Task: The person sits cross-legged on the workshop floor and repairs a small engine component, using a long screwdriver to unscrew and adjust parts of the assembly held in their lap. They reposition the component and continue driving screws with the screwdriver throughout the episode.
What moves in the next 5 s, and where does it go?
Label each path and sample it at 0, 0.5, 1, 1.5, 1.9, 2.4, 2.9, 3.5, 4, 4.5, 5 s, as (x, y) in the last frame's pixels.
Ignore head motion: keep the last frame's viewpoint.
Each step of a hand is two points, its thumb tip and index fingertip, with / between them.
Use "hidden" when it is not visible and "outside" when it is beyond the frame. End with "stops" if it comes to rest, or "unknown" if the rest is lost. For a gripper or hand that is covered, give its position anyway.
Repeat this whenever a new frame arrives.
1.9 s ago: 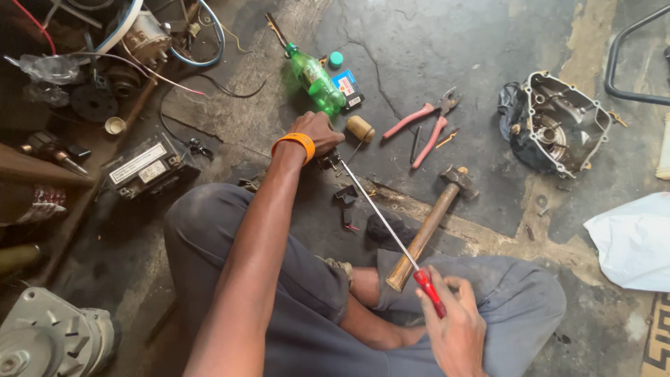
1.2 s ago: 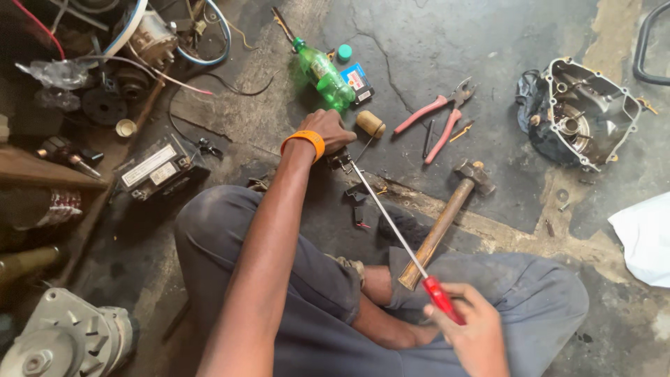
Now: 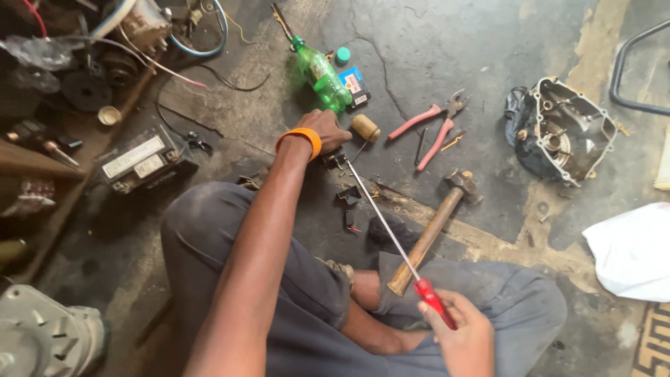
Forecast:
long red-handled screwdriver: (402, 247) (404, 248) (400, 244) (387, 249) (388, 255) (390, 248) (394, 245) (384, 258) (395, 246) (389, 255) (381, 230)
right hand: (427, 306)/(434, 291) (445, 297)/(429, 286) (426, 303)/(436, 288) (421, 300)/(406, 288) (409, 307)/(408, 295) (425, 300)/(408, 292) (418, 307)/(429, 286) (413, 297)/(388, 310) (419, 304)/(429, 280) (426, 298)/(406, 309) (400, 267)/(407, 260)

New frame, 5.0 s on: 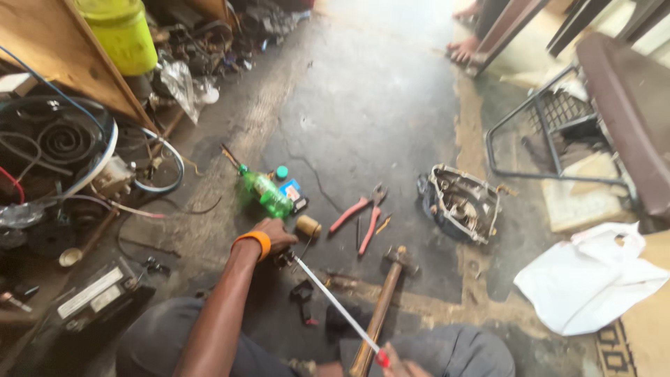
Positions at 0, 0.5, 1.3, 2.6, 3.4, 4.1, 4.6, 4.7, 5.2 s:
long red-handled screwdriver: (351, 319) (348, 327) (345, 325) (348, 249) stops
small dark metal engine component: (285, 256) (280, 256) (289, 252) (346, 279) (348, 290) (347, 288) (350, 286) (350, 280) (345, 275)
left hand: (295, 240)/(280, 240) (290, 239)/(279, 235) (296, 236)/(284, 235) (335, 235)/(343, 253) (338, 249)/(344, 256) (339, 249)/(342, 253) (345, 262)/(343, 242) (346, 268)/(343, 243) (344, 252)/(343, 253)
right hand: (377, 356)/(383, 346) (392, 367)/(376, 370) (393, 372)/(388, 349) (377, 274)/(375, 260) (371, 278)/(370, 267) (366, 282)/(365, 277) (369, 277)/(364, 266) (369, 275)/(362, 270) (362, 280)/(361, 287)

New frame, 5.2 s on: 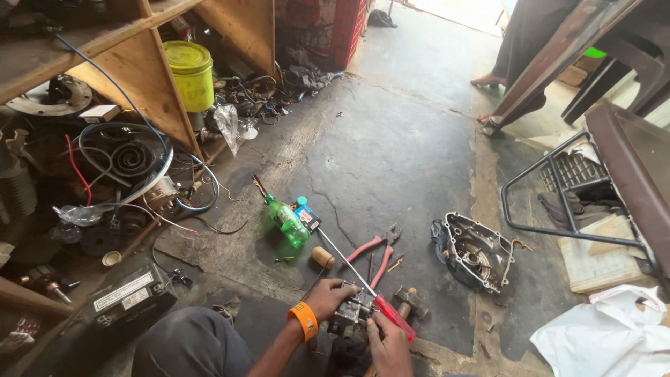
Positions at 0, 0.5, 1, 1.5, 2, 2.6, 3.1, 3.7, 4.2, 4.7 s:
small dark metal engine component: (354, 312) (362, 304) (356, 309) (356, 320) (382, 325) (377, 323) (371, 322) (367, 320) (359, 324) (346, 322)
left hand: (355, 288)/(354, 290) (357, 304)/(374, 281) (352, 286)/(350, 289) (360, 289)/(356, 285) (379, 295)/(364, 284) outside outside outside (362, 329)/(357, 303) (337, 276)/(344, 296)
right hand: (370, 319)/(370, 327) (380, 318)/(376, 330) (369, 319)/(367, 329) (373, 319)/(368, 332) (398, 309)/(381, 298) (395, 305)/(368, 308) (391, 303)/(365, 309) (390, 304)/(369, 304) (380, 305)/(360, 300) (366, 325)/(357, 316)

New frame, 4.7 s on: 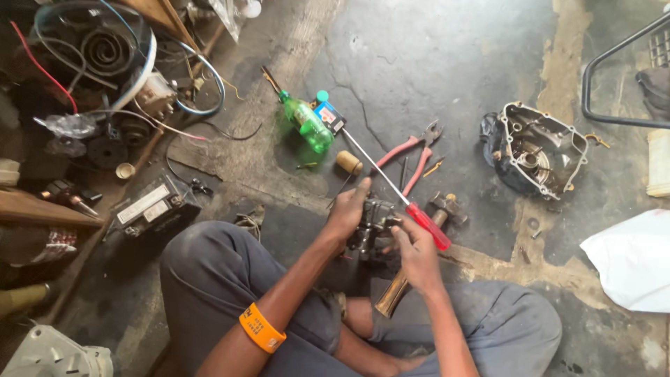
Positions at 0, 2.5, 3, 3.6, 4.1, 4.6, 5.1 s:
small dark metal engine component: (375, 227) (403, 254) (392, 246) (386, 240) (386, 239) (395, 241) (410, 224)
left hand: (365, 182)/(373, 202) (405, 226)/(421, 219) (382, 190)/(409, 217) (371, 194)/(399, 216) (370, 195)/(402, 214) (390, 198)/(410, 212) (414, 245)/(415, 192)

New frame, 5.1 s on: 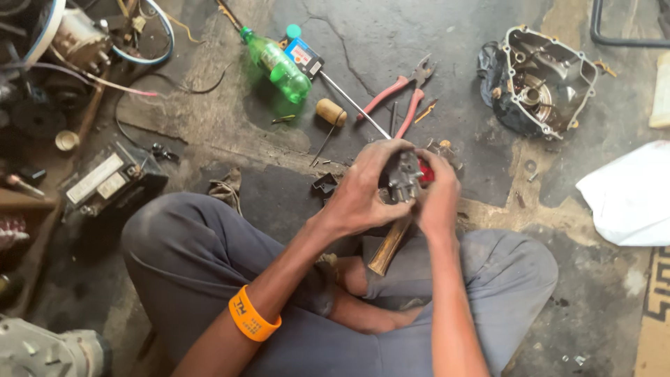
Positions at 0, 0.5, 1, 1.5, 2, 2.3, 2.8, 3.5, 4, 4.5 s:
long red-handled screwdriver: (380, 130) (408, 153) (456, 266) (461, 263) (473, 273) (485, 278) (474, 288) (456, 292) (447, 297) (422, 292)
small dark metal engine component: (402, 177) (375, 163) (372, 155) (373, 152) (382, 176) (380, 176) (381, 178) (373, 176) (372, 179) (364, 176)
left hand: (407, 200)/(407, 142) (383, 177)/(381, 140) (385, 168)/(376, 131) (384, 170)/(365, 122) (384, 202)/(386, 148) (374, 190)/(385, 157) (393, 202)/(388, 165) (389, 200)/(379, 171) (383, 204)/(380, 173) (377, 204)/(373, 175)
right hand: (415, 179)/(420, 153) (434, 191)/(441, 180) (480, 322)/(491, 292) (497, 320)/(505, 286) (529, 336)/(517, 308) (528, 344)/(544, 319) (516, 364)/(524, 339) (510, 358)/(487, 335) (481, 371)/(490, 347) (465, 358)/(435, 358)

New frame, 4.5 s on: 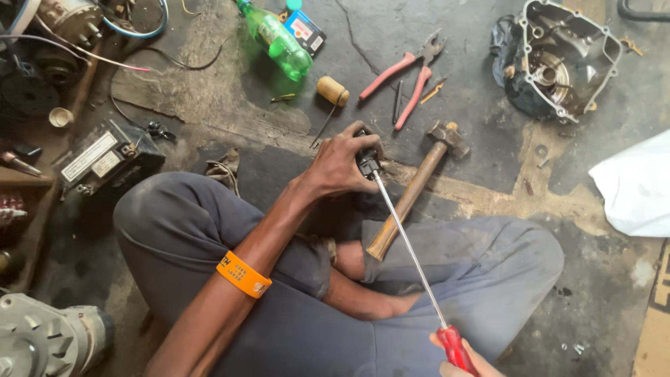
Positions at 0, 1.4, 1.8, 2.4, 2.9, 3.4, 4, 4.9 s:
long red-handled screwdriver: (423, 278) (397, 291) (414, 287) (390, 297) (405, 282) (391, 279) (408, 276) (432, 292)
left hand: (378, 188)/(376, 158) (373, 138)/(370, 143) (372, 133)/(368, 137) (376, 136)/(373, 137) (380, 131)/(376, 132) (379, 131)/(376, 133) (365, 119)/(371, 126) (375, 123)/(369, 140)
right hand: (463, 342)/(433, 341) (434, 366)/(407, 350) (435, 362)/(446, 335) outside/(391, 364) (419, 354)/(430, 329) (410, 364)/(401, 339) (425, 351)/(429, 321) (460, 376)/(466, 337)

